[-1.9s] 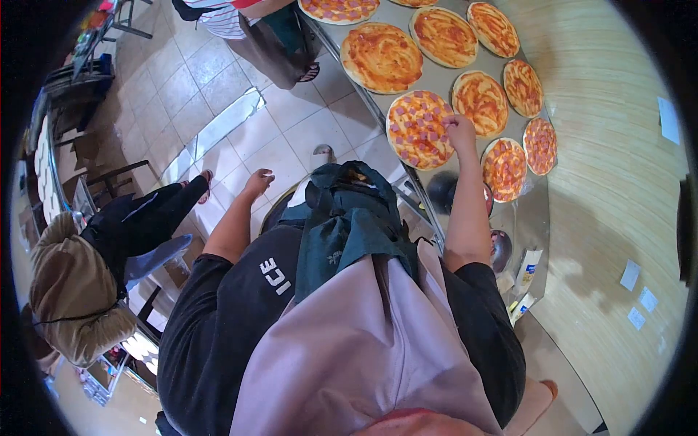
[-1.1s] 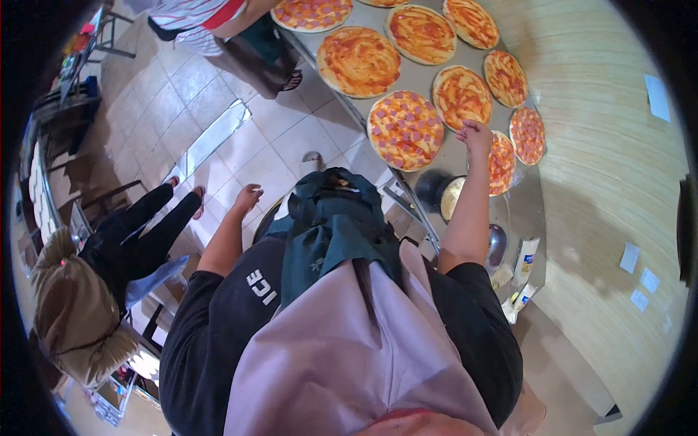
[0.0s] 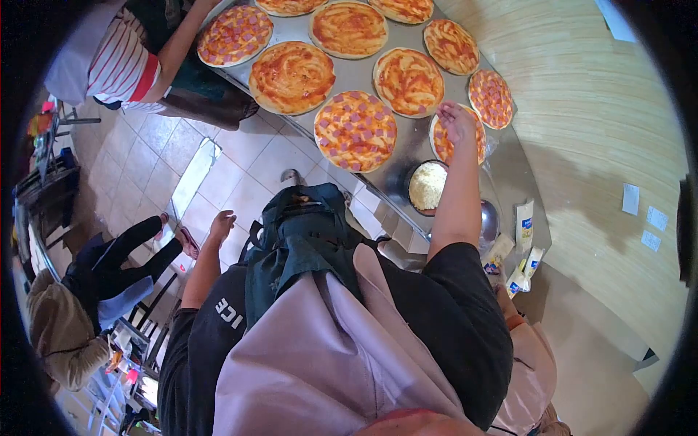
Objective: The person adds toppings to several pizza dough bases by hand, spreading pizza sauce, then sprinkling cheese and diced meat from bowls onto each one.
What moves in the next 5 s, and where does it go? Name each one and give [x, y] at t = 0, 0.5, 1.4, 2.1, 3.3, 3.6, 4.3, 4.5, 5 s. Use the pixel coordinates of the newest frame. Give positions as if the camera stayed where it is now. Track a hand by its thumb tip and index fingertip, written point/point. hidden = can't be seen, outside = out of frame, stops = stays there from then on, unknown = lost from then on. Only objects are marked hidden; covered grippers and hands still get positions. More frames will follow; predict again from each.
steel bowl of diced meat: [483, 223] [483, 223] [483, 223] [473, 232] [468, 230] [472, 238] [494, 245] [489, 228] [343, 134]
handful of diced meat: [445, 112] [382, 146] [438, 110] hidden hidden hidden [524, 256] [536, 256] [517, 143]
left hand: [235, 217]/[232, 213] [234, 218]/[232, 215] [227, 217]/[225, 214] [452, 247]/[458, 241] [461, 249]/[454, 239] [469, 253]/[465, 246] [467, 263]/[470, 252] [459, 261]/[460, 242] [305, 216]/[309, 196]
right hand: [448, 108]/[446, 104] [379, 145]/[378, 145] [435, 107]/[439, 106] [511, 220]/[511, 221] [487, 223]/[486, 216] [493, 234]/[489, 227] [528, 252]/[526, 244] [544, 254]/[542, 241] [525, 140]/[523, 130]

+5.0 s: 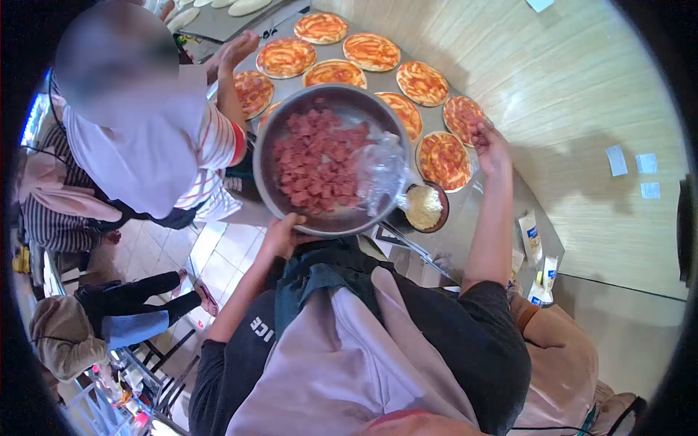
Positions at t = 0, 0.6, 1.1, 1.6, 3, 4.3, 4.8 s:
steel bowl of diced meat: [332, 159] [277, 165] [285, 169] [281, 169] [283, 170] [277, 177] [276, 178]
handful of diced meat: [477, 131] [422, 125] [426, 118] [427, 114] [418, 109] [405, 90] [401, 92]
left hand: [300, 219]/[305, 207] [272, 211]/[275, 207] [285, 214]/[288, 211] [285, 212]/[287, 209] [284, 213]/[288, 210] [280, 222]/[284, 220] [278, 221]/[282, 219]
right hand: [482, 125]/[478, 118] [420, 122]/[420, 122] [421, 112]/[420, 111] [423, 106]/[421, 107] [416, 107]/[416, 108] [405, 85]/[400, 83] [399, 84]/[396, 83]

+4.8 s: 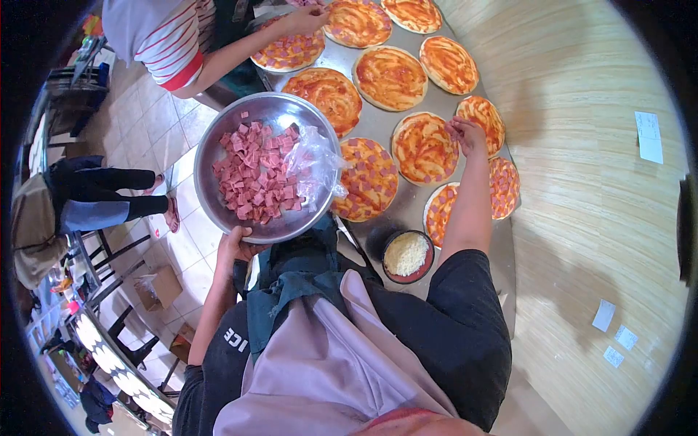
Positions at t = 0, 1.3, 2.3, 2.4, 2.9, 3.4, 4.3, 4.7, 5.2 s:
handful of diced meat: [454, 130] [434, 124] [418, 130] [416, 129] [428, 143] [425, 146] [411, 144] [418, 150] [430, 165]
right hand: [457, 121]/[454, 117] [434, 115]/[432, 113] [412, 128]/[413, 128] [411, 128]/[414, 127] [428, 136]/[424, 130] [423, 137]/[420, 132] [408, 145]/[413, 143] [413, 151]/[412, 149] [425, 162]/[423, 158]

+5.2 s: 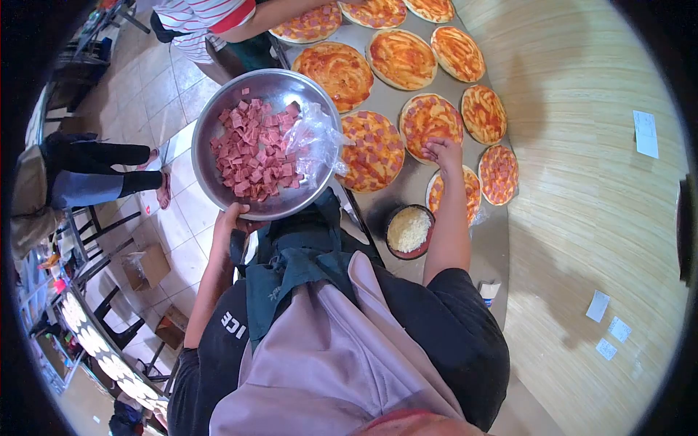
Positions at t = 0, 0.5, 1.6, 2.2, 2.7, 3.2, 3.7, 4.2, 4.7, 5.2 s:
handful of diced meat: [434, 146] [439, 147] [456, 154] [454, 150] [461, 139] [465, 138] [457, 124] [461, 124] [450, 113] hidden
right hand: [430, 143]/[428, 139] [431, 149]/[435, 147] [458, 152]/[459, 145] [454, 143]/[450, 143] [458, 138]/[457, 138] [464, 133]/[465, 131] [453, 121]/[454, 120] [463, 121]/[462, 115] [447, 115]/[448, 114] [434, 107]/[438, 106]

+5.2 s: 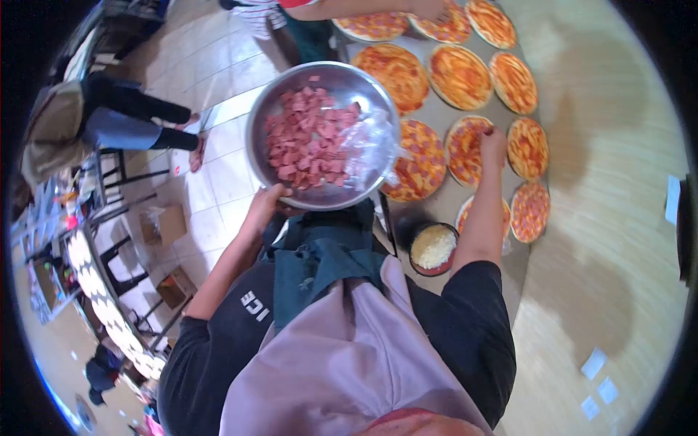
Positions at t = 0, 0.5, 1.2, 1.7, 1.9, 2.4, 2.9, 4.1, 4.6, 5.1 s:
steel bowl of diced meat: [323, 136] [329, 136] [318, 123] [316, 117] [317, 113] [326, 121] [320, 127] stops
handful of diced meat: hidden hidden hidden [356, 103] [386, 106] [507, 167] [479, 146] [494, 157] [500, 151] [503, 168]
left hand: [284, 190]/[292, 194] [291, 191]/[292, 178] [272, 166]/[273, 140] [269, 160]/[275, 143] [266, 158]/[273, 141] [280, 172]/[285, 164] [282, 181]/[288, 178] [282, 178]/[287, 174] stops
right hand: [484, 131]/[488, 131] [370, 112]/[368, 101] [363, 112]/[362, 106] [357, 101]/[359, 91] [393, 100]/[390, 89] [508, 159]/[508, 157] [478, 150]/[479, 147] [491, 157]/[491, 155] [498, 157]/[497, 150] [503, 172]/[502, 163]

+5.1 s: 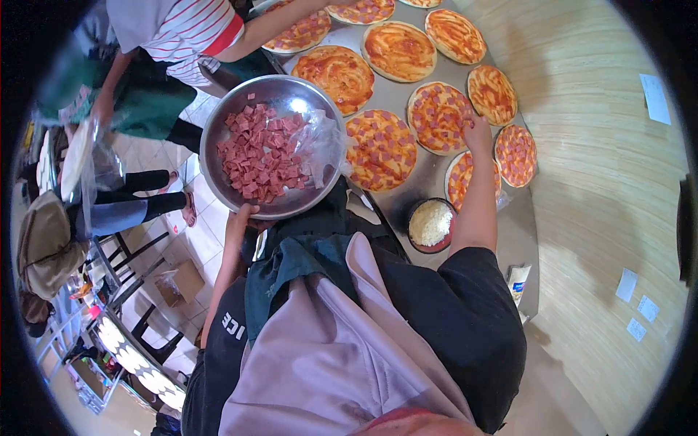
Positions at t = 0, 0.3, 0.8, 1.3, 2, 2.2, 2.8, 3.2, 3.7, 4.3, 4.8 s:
steel bowl of diced meat: [274, 147] [274, 146] [273, 146] [273, 147] [272, 147] [273, 147] [272, 149] [272, 149] [274, 148] [278, 143] [289, 126]
handful of diced meat: [469, 121] [473, 129] [464, 127] [457, 104] [462, 121] [455, 121] [461, 113] [465, 111] [444, 106] hidden hidden
left hand: [254, 208]/[258, 202] [253, 205]/[258, 199] [253, 207]/[259, 205] [251, 208]/[257, 206] [251, 206]/[257, 203] [252, 204]/[258, 202] [250, 209]/[256, 210] [251, 207]/[256, 206] [250, 206]/[259, 208] [257, 206]/[257, 195] [261, 184]/[264, 170]
right hand: [469, 125]/[466, 117] [475, 131]/[472, 124] [461, 122]/[460, 117] [453, 106]/[453, 105] [459, 120]/[458, 117] [452, 125]/[451, 123] [457, 117]/[459, 115] [462, 113]/[464, 110] [443, 109]/[444, 107] [496, 108]/[498, 108] [328, 113]/[329, 105]

